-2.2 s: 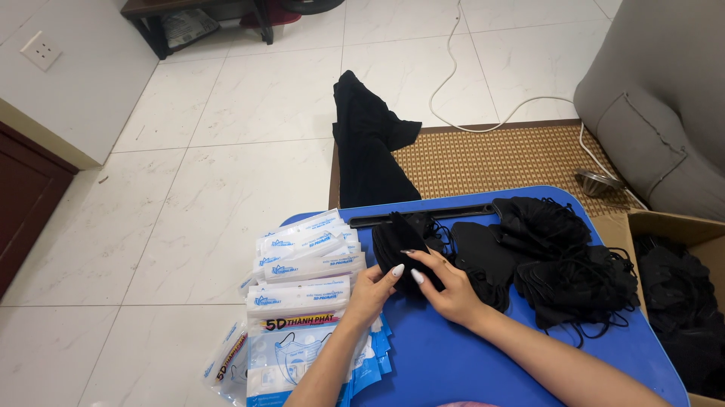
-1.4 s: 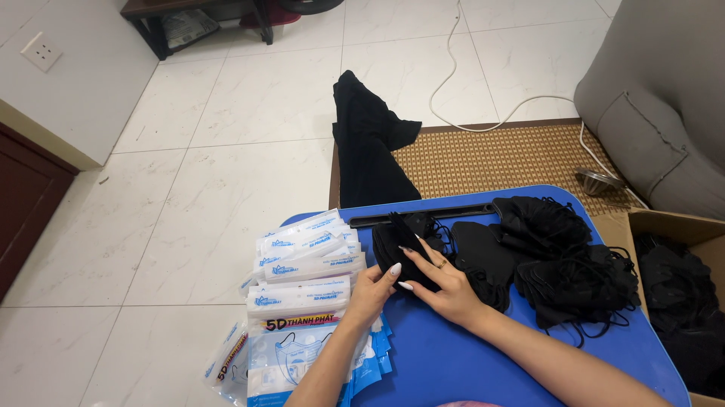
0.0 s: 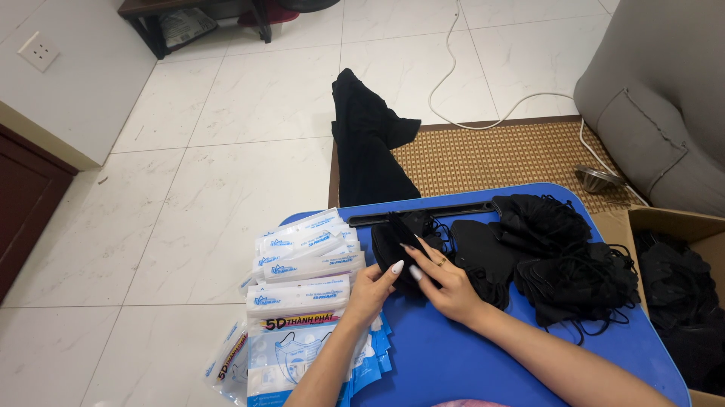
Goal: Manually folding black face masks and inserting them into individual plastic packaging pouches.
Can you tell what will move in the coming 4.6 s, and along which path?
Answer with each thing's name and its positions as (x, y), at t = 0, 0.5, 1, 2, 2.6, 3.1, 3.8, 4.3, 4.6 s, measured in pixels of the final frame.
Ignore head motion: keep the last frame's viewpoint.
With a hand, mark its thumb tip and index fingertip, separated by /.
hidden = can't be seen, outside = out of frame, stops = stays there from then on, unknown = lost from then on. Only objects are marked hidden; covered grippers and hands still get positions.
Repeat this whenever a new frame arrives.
stack of black face masks: (398, 249) (398, 248) (397, 247) (396, 246) (396, 246) (400, 251) (405, 264) (398, 263) (375, 241)
left hand: (397, 269)/(402, 263) (399, 271)/(403, 265) (398, 273)/(400, 267) (397, 271)/(400, 264) (392, 269)/(399, 267) (391, 259)/(392, 242) (418, 275)/(412, 253) (407, 268)/(400, 247) (380, 243)/(375, 230)
right hand: (416, 273)/(405, 249) (407, 282)/(402, 252) (410, 276)/(404, 249) (410, 276)/(403, 250) (415, 275)/(399, 255) (427, 255)/(430, 217) (386, 273)/(393, 255) (381, 277)/(389, 244) (392, 285)/(392, 240)

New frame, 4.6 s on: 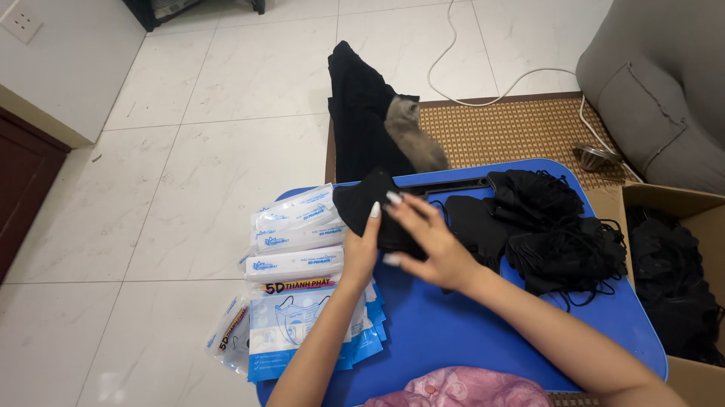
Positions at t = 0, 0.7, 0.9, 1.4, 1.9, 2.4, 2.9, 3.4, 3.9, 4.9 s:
stack of black face masks: (374, 210) (372, 214) (374, 215) (372, 216) (380, 217) (382, 233) (396, 226) (375, 214) (374, 214) (395, 230)
left hand: (379, 212)/(373, 201) (375, 220)/(364, 205) (376, 222)/(369, 209) (379, 225)/(368, 211) (380, 230)/(367, 212) (334, 212)/(355, 212) (372, 220)/(374, 204) (358, 218)/(362, 208) (358, 216)/(363, 207) (409, 239)/(411, 224)
right hand: (390, 252)/(391, 208) (401, 247)/(427, 203) (393, 257)/(409, 206) (397, 253)/(404, 211) (405, 236)/(404, 215) (403, 248)/(389, 248) (395, 248)/(392, 252) (399, 256)/(417, 235) (401, 254)/(414, 238) (396, 243)/(387, 205)

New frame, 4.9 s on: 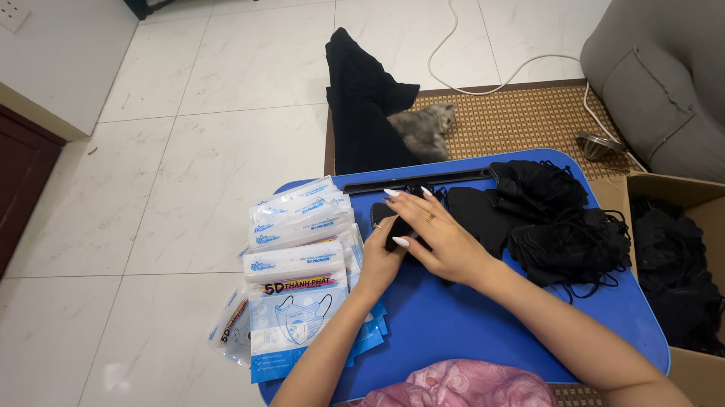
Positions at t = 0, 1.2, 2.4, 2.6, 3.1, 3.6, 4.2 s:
stack of black face masks: (397, 226) (418, 225) (468, 205) (500, 194) (479, 227) (460, 248) (459, 251)
blue and white plastic pouch: (296, 308) (296, 308) (315, 257) (391, 231) (390, 244) (391, 238) (398, 212)
left hand: (411, 235)/(413, 220) (380, 235)/(352, 208) (277, 260)/(289, 231) (386, 265)/(409, 250) (438, 269)/(422, 247) (427, 269)/(423, 252) (413, 235)/(417, 227)
right hand: (398, 240)/(389, 202) (421, 211)/(416, 205) (484, 193)/(461, 183) (517, 179)/(501, 172) (491, 213)/(486, 209) (460, 242)/(452, 228) (460, 249)/(445, 215)

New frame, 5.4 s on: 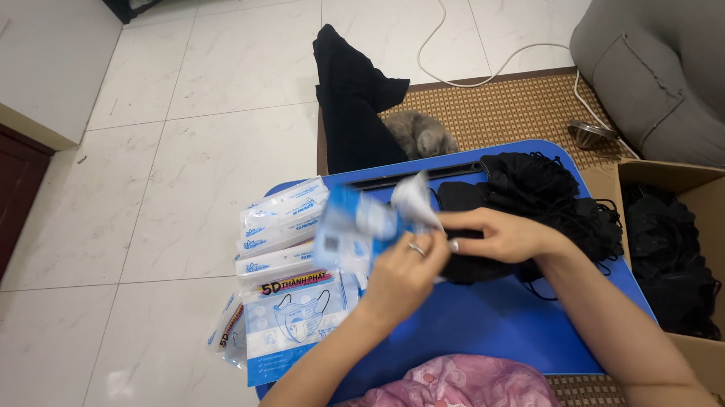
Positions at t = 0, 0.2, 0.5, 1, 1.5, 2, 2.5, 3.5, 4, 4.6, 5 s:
stack of black face masks: (476, 249) (478, 244) (470, 247) (448, 205) hidden hidden hidden hidden hidden hidden hidden
blue and white plastic pouch: (374, 224) (379, 224) (403, 181) (425, 173) (437, 192) (423, 226) (403, 206) (371, 201) (308, 196) (211, 350) (238, 355)
left hand: (434, 239)/(442, 233) (437, 241)/(446, 236) (423, 227)/(434, 222) (446, 226)/(452, 220) (419, 228)/(381, 187) (408, 232)/(402, 225) (356, 213)/(368, 215) (353, 218)/(334, 213) (275, 235)/(256, 231) (188, 349)/(196, 376) (178, 304)/(170, 295)
right hand: (457, 241)/(430, 214) (464, 241)/(433, 224) (455, 228)/(436, 202) (425, 211)/(415, 180) (417, 212)/(403, 193) (432, 238)/(417, 232) (494, 169)/(478, 131) (402, 196)/(403, 198) (425, 193)/(418, 185) (478, 172)/(463, 158) (404, 243)/(402, 208)

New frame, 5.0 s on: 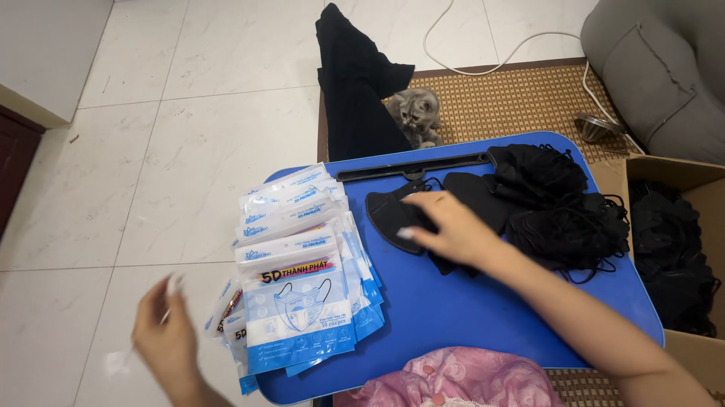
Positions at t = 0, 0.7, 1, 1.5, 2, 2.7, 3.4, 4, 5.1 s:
thin stack of black face masks: (393, 215) (399, 211) (400, 210) (399, 211) (398, 212) (408, 212) (383, 232) (387, 237) (391, 243)
small bunch of black face masks: (473, 194) (473, 194) (473, 194) (473, 194) (473, 194) (473, 194) (473, 194) (465, 197) (499, 177)
left hand: (178, 292)/(170, 284) (176, 336)/(144, 351) (254, 359)/(239, 359) (247, 350)/(234, 356) (243, 357)/(239, 347) (141, 327)/(144, 315) (384, 230)/(381, 223) (387, 233)/(382, 229) (385, 242)/(395, 240)
right hand: (409, 237)/(408, 200) (418, 244)/(405, 212) (421, 247)/(406, 214) (421, 248)/(406, 216) (421, 249)/(405, 217) (431, 231)/(415, 200) (453, 230)/(446, 198) (475, 235)/(469, 194) (523, 179)/(515, 177)

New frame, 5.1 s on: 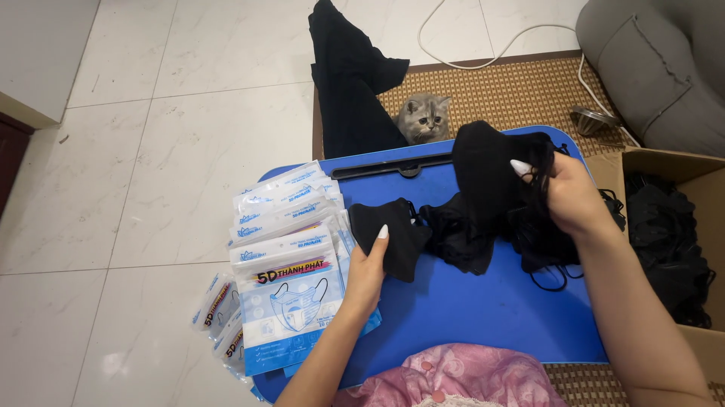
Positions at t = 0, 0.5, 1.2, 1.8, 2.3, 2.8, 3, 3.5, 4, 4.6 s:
thin stack of black face masks: (387, 235) (394, 246) (364, 221) (370, 222) (370, 222) (370, 223) (372, 224) (376, 225) (381, 227) (378, 232)
small bunch of black face masks: (494, 166) (408, 232) hidden hidden hidden hidden hidden hidden hidden hidden
black face mask: hidden hidden (455, 212) (458, 192) (456, 204) (465, 199) (467, 194) (454, 213) (438, 162) (389, 226)
loose pile of black face masks: (459, 237) (459, 237) (449, 228) (440, 226) (433, 240) stops
left hand: (382, 234)/(392, 232) (405, 244)/(400, 235) (361, 223)/(353, 212) (366, 222)/(358, 209) (366, 223)/(358, 210) (368, 221)/(359, 212) (371, 222)/(362, 213) (375, 222)/(367, 215) (372, 219)/(374, 219) (376, 229)/(374, 211)
right hand: (518, 169)/(511, 166) (423, 238)/(425, 234) (455, 244)/(451, 196) (479, 250)/(452, 212) (476, 237)/(452, 195) (487, 196)/(477, 194) (491, 180)/(474, 188) (488, 161)/(463, 165) (502, 152)/(467, 148) (442, 237)/(412, 234)

